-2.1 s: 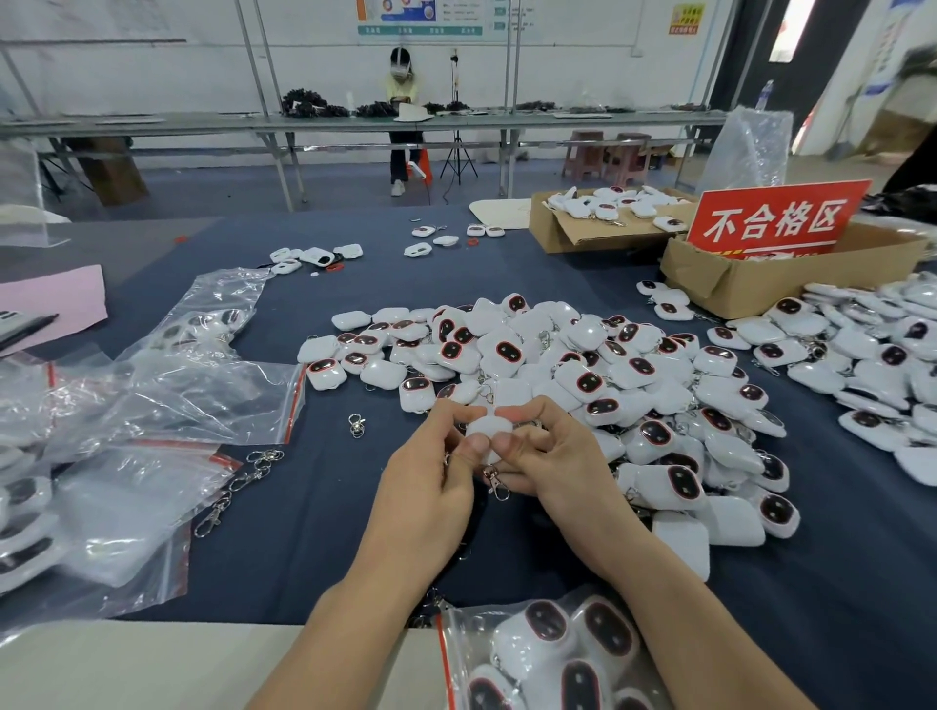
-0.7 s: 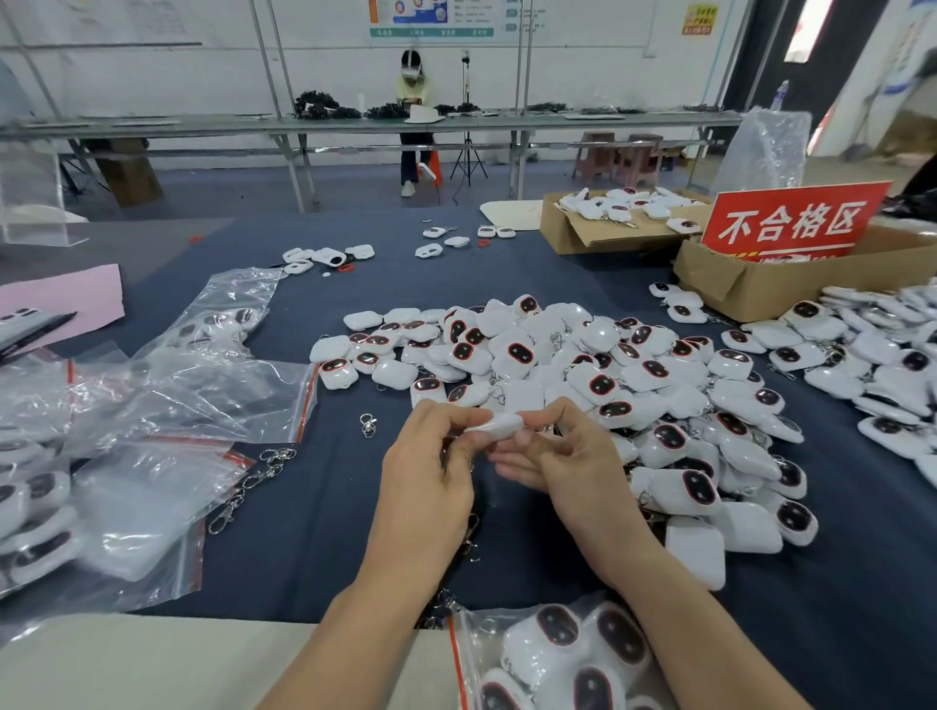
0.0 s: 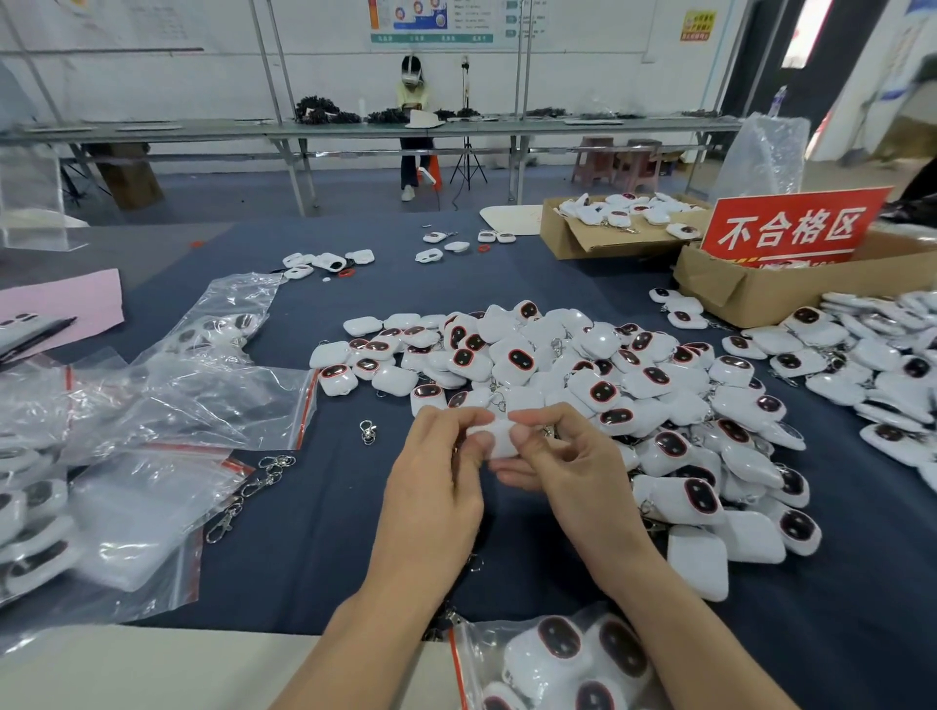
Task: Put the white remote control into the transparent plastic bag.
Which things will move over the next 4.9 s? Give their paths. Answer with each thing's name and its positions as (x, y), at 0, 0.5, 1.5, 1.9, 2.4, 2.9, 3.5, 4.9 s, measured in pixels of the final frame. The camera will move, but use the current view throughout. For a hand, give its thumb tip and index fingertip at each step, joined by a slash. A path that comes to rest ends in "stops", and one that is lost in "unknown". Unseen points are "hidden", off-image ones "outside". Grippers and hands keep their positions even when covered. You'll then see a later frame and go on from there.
left hand: (479, 433)/(494, 416) (491, 435)/(506, 413) (497, 451)/(496, 434) (495, 450)/(505, 432) (488, 438)/(507, 422) (484, 449)/(503, 440) (499, 443)/(499, 398) (489, 449)/(485, 392)
right hand: (512, 427)/(508, 423) (527, 417)/(502, 405) (511, 439)/(513, 394) (504, 443)/(509, 397) (517, 430)/(513, 417) (511, 445)/(514, 447) (531, 422)/(510, 399) (503, 433)/(494, 394)

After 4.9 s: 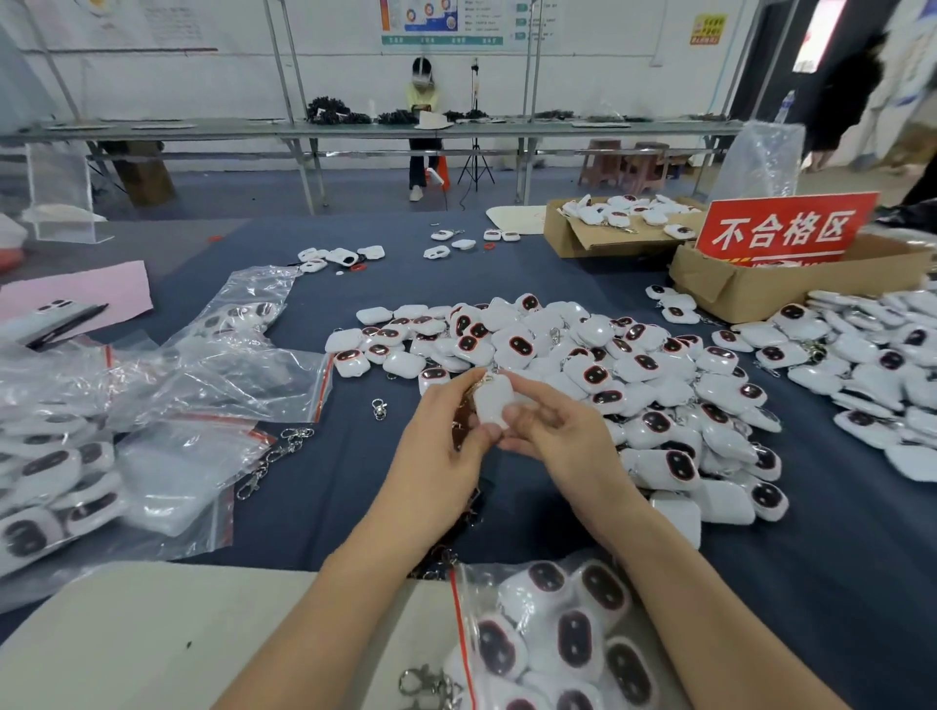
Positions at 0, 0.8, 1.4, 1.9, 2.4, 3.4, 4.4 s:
white remote control keychain: (493, 401) (384, 591) (465, 621) (489, 622) stops
white remote control keychain: hidden hidden hidden hidden (519, 402) (477, 413) (481, 421)
transparent zip bag of remotes with red seal: (556, 637) (539, 606) (544, 610) (549, 626) stops
left hand: (490, 422)/(487, 370) (361, 622)/(367, 584) (451, 617)/(417, 690) (366, 556)/(399, 559) (455, 433)/(439, 399) (472, 410)/(491, 400) (474, 419)/(492, 391)
right hand: (503, 408)/(495, 372) (533, 576)/(439, 596) (494, 591)/(479, 643) (556, 464)/(513, 446) (528, 400)/(508, 375) (486, 415)/(486, 399) (490, 416)/(486, 415)

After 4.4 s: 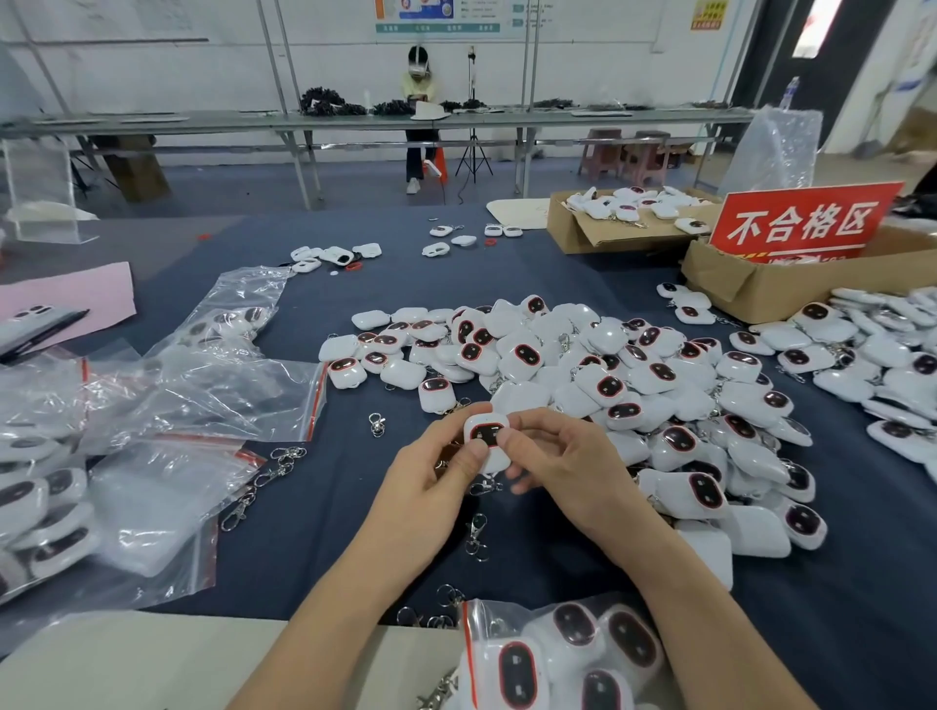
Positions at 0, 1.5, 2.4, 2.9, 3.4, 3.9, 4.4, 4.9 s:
left hand: (481, 439)/(499, 408) (502, 442)/(485, 397) (476, 447)/(483, 404) (465, 436)/(479, 418) (464, 425)/(477, 416) (471, 430)/(493, 411) (472, 422)/(490, 406) (469, 437)/(491, 422)
right hand: (498, 434)/(493, 433) (497, 449)/(474, 405) (488, 432)/(476, 397) (485, 432)/(478, 416) (487, 429)/(472, 411) (490, 437)/(481, 418) (487, 437)/(483, 402) (486, 444)/(489, 426)

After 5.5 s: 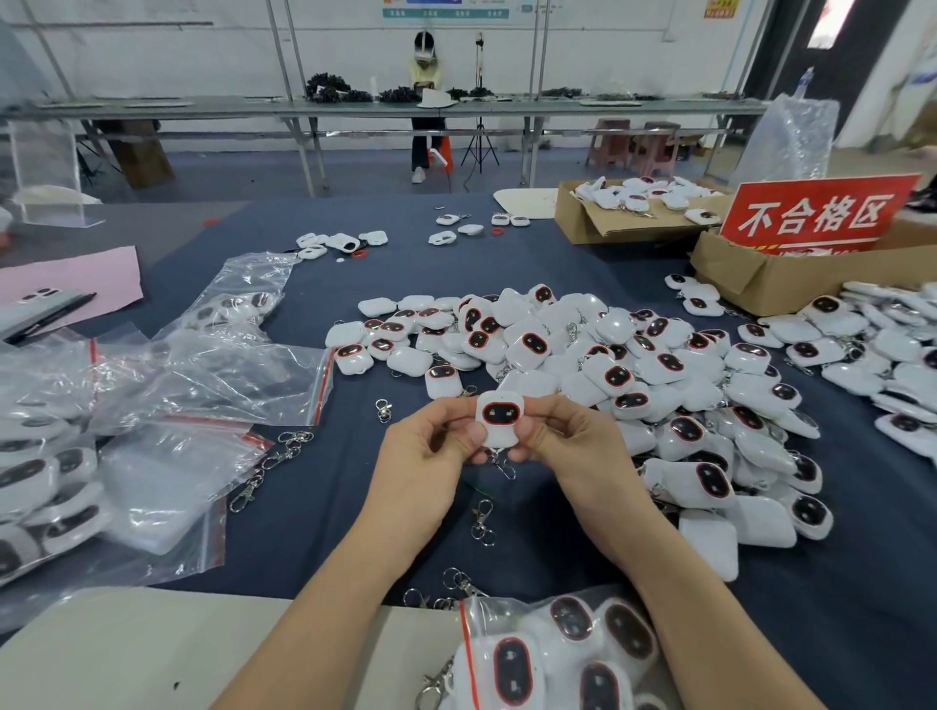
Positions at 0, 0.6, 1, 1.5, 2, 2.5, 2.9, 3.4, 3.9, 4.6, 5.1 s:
white remote control keychain: (499, 419) (495, 419) (469, 401) (402, 626) (396, 649) (457, 672) (569, 693) outside stops
white remote control keychain: (527, 385) (527, 385) (527, 385) (527, 385) (527, 385) (527, 385) (527, 385) (524, 389) (505, 405) (488, 434) (489, 437)
transparent zip bag of remotes with red seal: (564, 653) (564, 653) (564, 653) (567, 691) (577, 681) (578, 681) (585, 675) (571, 668) stops
left hand: (477, 427)/(495, 405) (473, 423)/(487, 413) (448, 398)/(465, 390) (353, 639)/(383, 602) outside/(397, 691) outside/(437, 685) (451, 709)/(513, 692) (375, 498)/(403, 472) (452, 429)/(464, 408) (481, 426)/(483, 403) (485, 432)/(495, 424)
right hand: (511, 422)/(504, 407) (510, 416)/(506, 420) (510, 406)/(497, 397) (496, 572)/(431, 627) (515, 586)/(475, 648) (534, 582)/(493, 651) (519, 588)/(472, 637) (528, 424)/(528, 383) (501, 418)/(493, 410) (497, 432)/(487, 420) (499, 434)/(486, 415)

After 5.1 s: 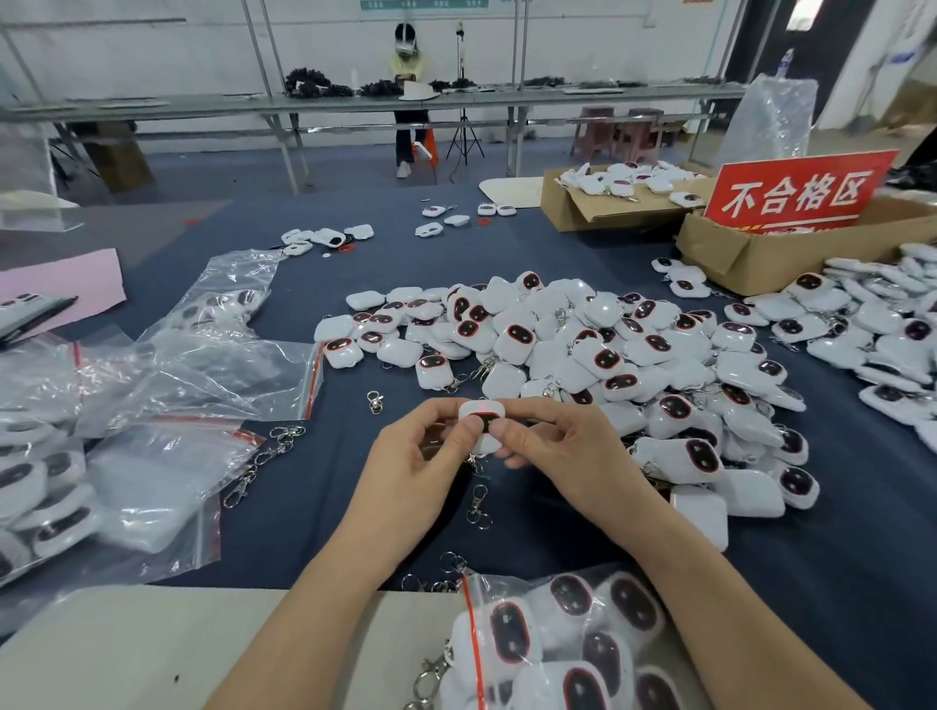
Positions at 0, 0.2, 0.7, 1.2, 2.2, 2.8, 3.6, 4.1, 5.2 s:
white remote control keychain: (482, 425) (484, 424) (490, 421) (483, 427) (486, 417) (483, 423) (486, 436) (484, 418) (500, 418)
left hand: (477, 418)/(487, 410) (475, 417)/(487, 409) (481, 439)/(497, 403) (482, 441)/(489, 416) (488, 434)/(482, 382) (485, 434)/(482, 404) (474, 427)/(486, 425) (479, 435)/(482, 382) (489, 433)/(481, 420)
right hand: (491, 419)/(477, 401) (492, 421)/(480, 410) (497, 417)/(492, 416) (493, 425)/(485, 420) (498, 426)/(489, 374) (493, 440)/(480, 391) (487, 419)/(476, 411) (492, 438)/(491, 360) (507, 414)/(496, 400)

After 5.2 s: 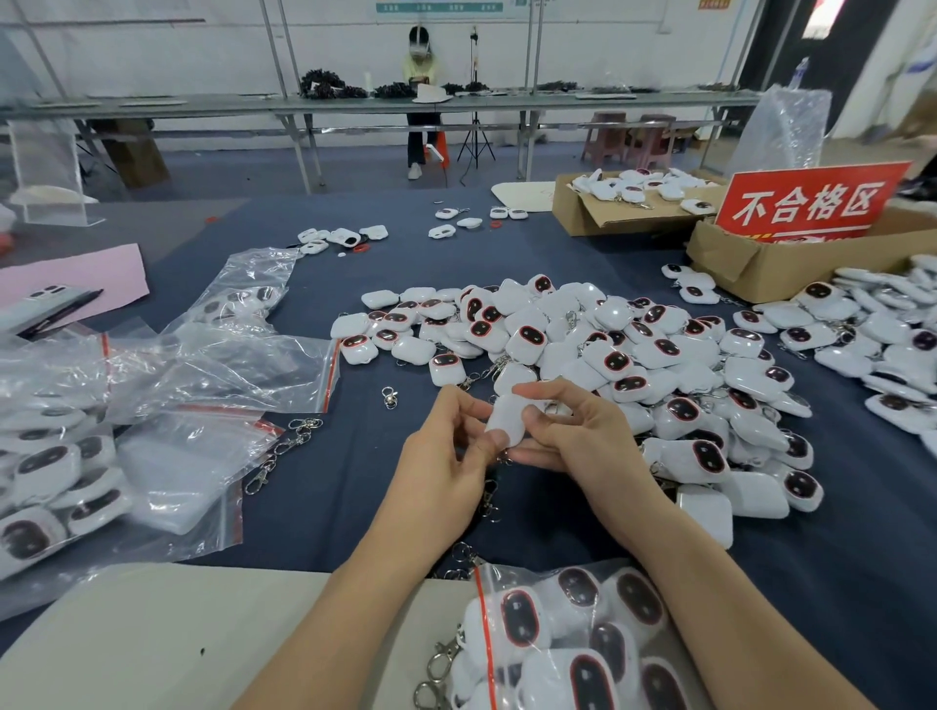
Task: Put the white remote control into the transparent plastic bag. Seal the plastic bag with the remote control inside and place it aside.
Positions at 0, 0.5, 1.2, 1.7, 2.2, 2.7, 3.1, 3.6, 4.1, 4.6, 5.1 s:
white remote control keychain: (511, 416) (508, 421) (414, 614) (518, 611) (534, 632) hidden hidden hidden hidden hidden hidden
transparent zip bag of remotes with red seal: (575, 638) (575, 638) (575, 638) (606, 646) (595, 653) (609, 620) (546, 513) (552, 542) (511, 513) (482, 519) (473, 507)
left hand: (501, 430)/(494, 416) (499, 431)/(500, 419) (395, 671)/(397, 665) (500, 672)/(537, 683) (414, 676)/(438, 648) (523, 611)/(567, 557) (327, 434)/(383, 397) (458, 544)/(490, 565) (400, 444)/(426, 477) (413, 412)/(436, 422) (408, 402)/(417, 429)
right hand: (519, 412)/(508, 398) (512, 405)/(514, 402) (501, 521)/(485, 525) (504, 547)/(501, 581) (490, 584)/(494, 581) (543, 478)/(531, 513) (627, 400)/(595, 435) (645, 396)/(604, 414) (660, 374)/(605, 399) (529, 387)/(497, 421) (501, 407)/(482, 429)

